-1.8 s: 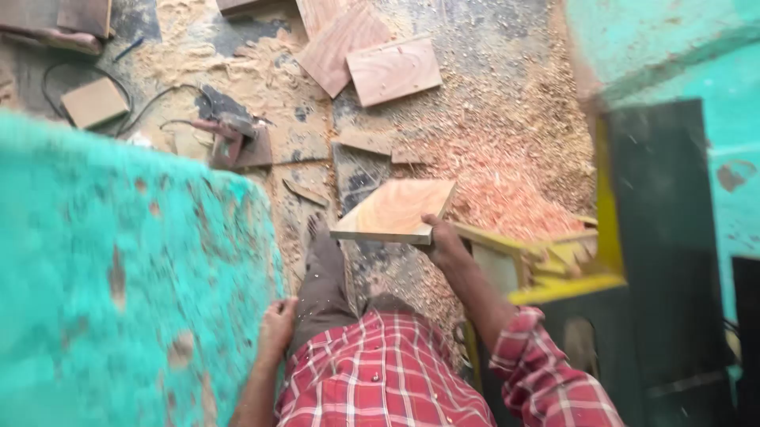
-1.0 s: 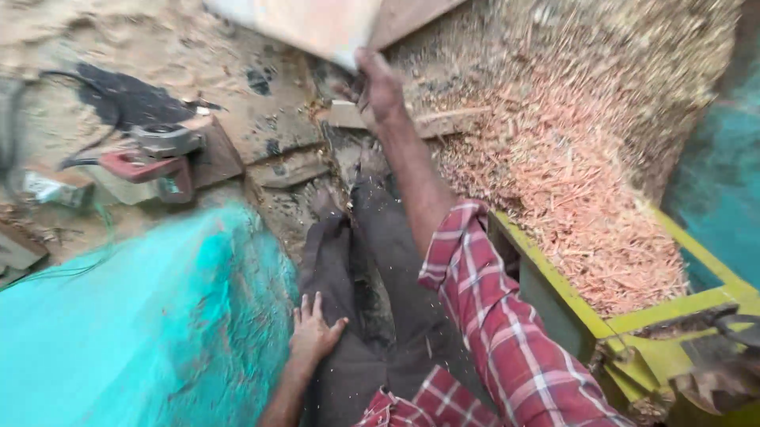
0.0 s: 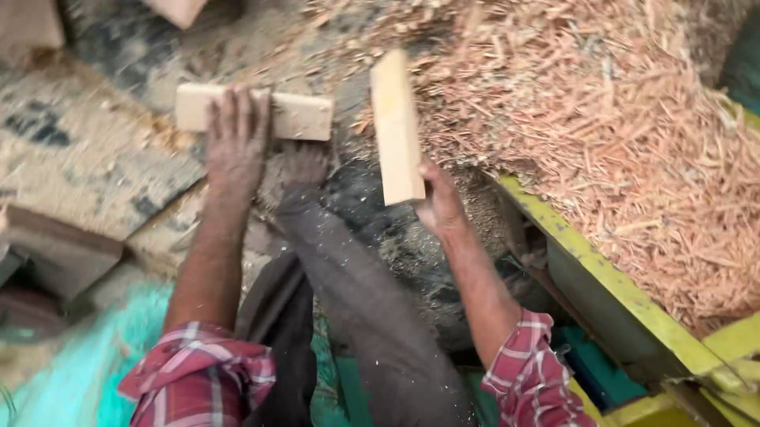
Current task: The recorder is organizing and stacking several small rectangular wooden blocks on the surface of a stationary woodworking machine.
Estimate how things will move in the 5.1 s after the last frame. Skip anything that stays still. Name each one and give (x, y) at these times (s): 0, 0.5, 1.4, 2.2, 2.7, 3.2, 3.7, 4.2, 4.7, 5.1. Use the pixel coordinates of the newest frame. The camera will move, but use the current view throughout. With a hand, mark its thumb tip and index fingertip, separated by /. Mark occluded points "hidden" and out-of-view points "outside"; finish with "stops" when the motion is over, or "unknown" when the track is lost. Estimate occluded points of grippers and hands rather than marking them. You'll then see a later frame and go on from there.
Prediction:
single narrow wooden block: (397, 126) (327, 121) outside hidden hidden hidden hidden hidden hidden hidden
pair of narrow wooden blocks: (254, 113) (326, 100) outside outside outside outside outside outside stops
left hand: (252, 140)/(270, 85) (308, 128)/(278, 118) outside/(216, 416) outside outside outside outside outside outside outside
right hand: (420, 170)/(403, 147) (313, 190)/(329, 138) (491, 291)/(430, 270) outside outside outside outside outside unknown

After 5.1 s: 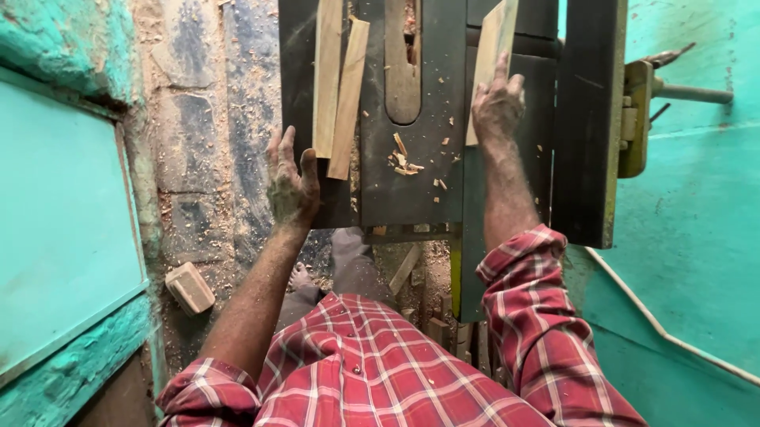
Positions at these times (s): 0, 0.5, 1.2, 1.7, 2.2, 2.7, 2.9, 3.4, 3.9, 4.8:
single narrow wooden block: (492, 65) (495, 9) (430, 154) (498, 186) (491, 126) (487, 101) (485, 88) (487, 54) (486, 3) outside
left hand: (309, 153)/(289, 130) (303, 154)/(286, 132) (448, 259)/(463, 209) (511, 141)/(484, 102) (307, 184)/(273, 157) (321, 183)/(289, 155) (319, 180)/(287, 153) (316, 174)/(285, 149) (313, 163)/(282, 140) (305, 176)/(279, 153)
right hand: (480, 87)/(506, 52) (487, 16)/outside (463, 181)/(435, 164) (479, 225)/(520, 207) (477, 134)/(512, 103) (475, 105)/(507, 77) (475, 95)/(507, 66) (476, 65)/(506, 31) (479, 12)/outside outside

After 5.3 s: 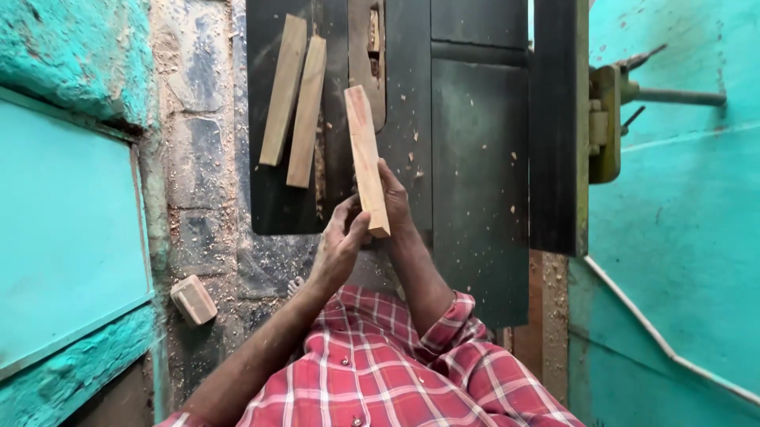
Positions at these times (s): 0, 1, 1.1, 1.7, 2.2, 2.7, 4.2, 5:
single narrow wooden block: (367, 160) (446, 127) (445, 122) (443, 80) (439, 54) (437, 11) outside outside
pair of narrow wooden blocks: (294, 101) (294, 101) (294, 101) (294, 101) (294, 101) (291, 61) (306, 48) (306, 48)
left hand: (364, 212)/(357, 195) (276, 226)/(284, 214) (262, 226)/(270, 217) (260, 198)/(241, 177) (281, 176)/(232, 141) (286, 118)/(244, 81) (278, 80)/(238, 46) (277, 83)/(237, 50)
right hand: (383, 160)/(361, 162) (439, 133)/(465, 109) (439, 128)/(464, 104) (437, 87)/(461, 60) (432, 61)/(456, 33) (433, 14)/outside outside outside

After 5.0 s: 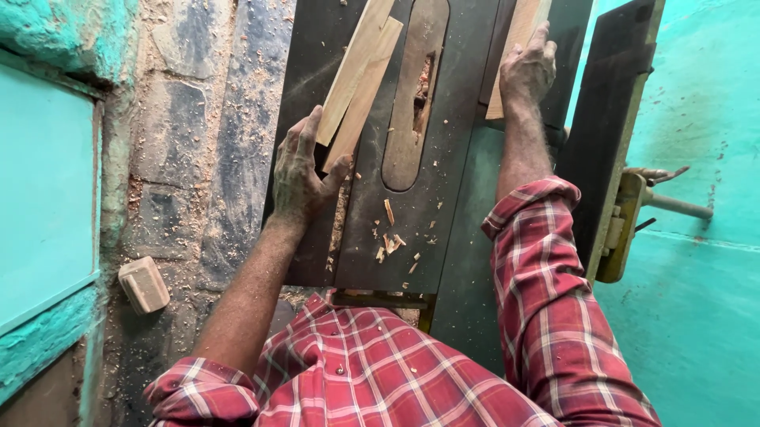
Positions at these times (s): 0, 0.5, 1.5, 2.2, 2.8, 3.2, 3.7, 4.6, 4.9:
single narrow wooden block: (519, 50) (529, 54) (376, 277) (408, 289) (501, 172) (513, 130) (513, 105) (520, 77) (522, 59)
pair of narrow wooden blocks: (359, 81) (350, 94) stops
left hand: (349, 158)/(314, 110) (330, 188)/(289, 136) (349, 345)/(332, 311) (394, 396)/(395, 352) (319, 257)/(289, 221) (334, 251)/(300, 210) (338, 246)/(303, 208) stops
right hand: (518, 45)/(548, 20) (529, 54)/(562, 34) (399, 320)/(396, 297) (427, 299)/(406, 283) (491, 179)/(523, 158) (503, 136)/(535, 112) (505, 111)/(538, 85) (514, 73)/(548, 44) (515, 58)/(549, 26)

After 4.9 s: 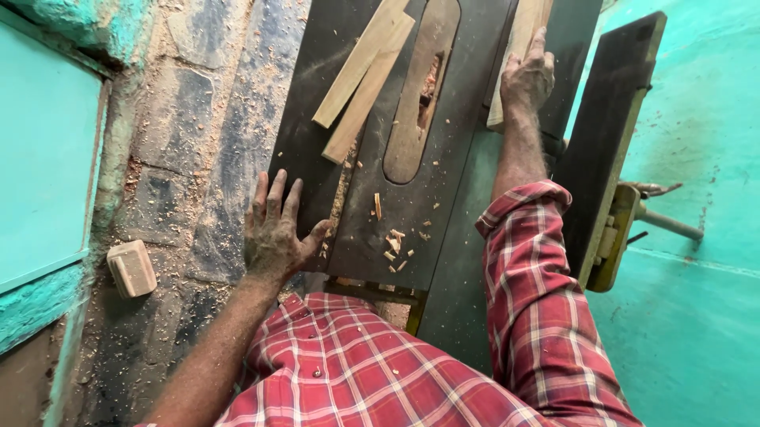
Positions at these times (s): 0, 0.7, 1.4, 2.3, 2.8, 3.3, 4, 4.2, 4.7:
single narrow wooden block: (520, 57) (419, 170) (363, 268) (349, 275) (385, 287) (472, 242) (484, 208) (487, 203) (493, 181)
left hand: (328, 224)/(297, 183) (326, 244)/(303, 203) (351, 325)/(340, 302) (324, 320)/(325, 300) (355, 326)/(374, 327) (316, 275)/(317, 259) (321, 243)/(297, 204) stops
right hand: (513, 56)/(547, 25) (439, 181)/(412, 175) (374, 303)/(354, 300) (376, 317)/(360, 301) (402, 294)/(385, 265) (458, 248)/(491, 230) (473, 209)/(504, 191) (479, 204)/(509, 185) (485, 182)/(513, 162)

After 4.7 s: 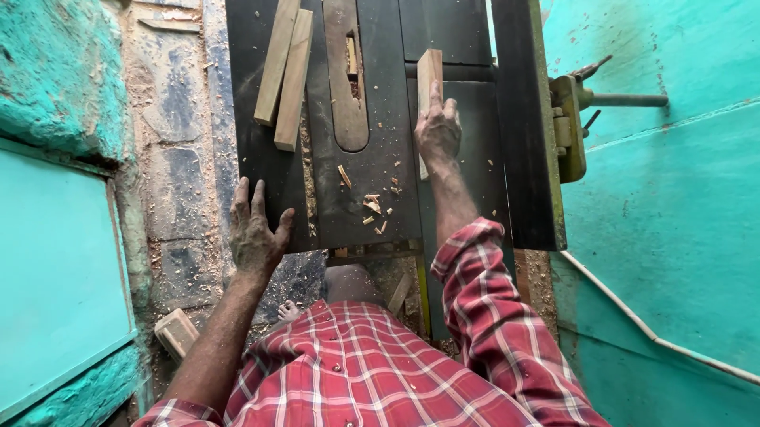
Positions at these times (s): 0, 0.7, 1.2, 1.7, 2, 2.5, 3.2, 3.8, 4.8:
single narrow wooden block: (430, 107) (428, 75) (422, 43) (417, 11) (416, 2) outside (340, 159) (360, 210) (336, 228)
pair of narrow wooden blocks: (285, 71) (285, 71) (285, 71) (285, 71) (285, 71) (263, 121) (274, 148) stops
left hand: (292, 211)/(259, 184) (291, 209)/(258, 181) (263, 165)/(228, 142) (265, 157)/(220, 132) (304, 117)/(239, 62) (273, 164)/(239, 124) (341, 210)/(343, 213) (343, 256)/(342, 241) (347, 271)/(344, 255)
right hand: (424, 111)/(437, 81) (423, 78)/(434, 46) (420, 47)/(428, 12) (415, 12)/outside outside outside (356, 159)/(329, 157) (394, 244)/(370, 230) (363, 305)/(352, 270)

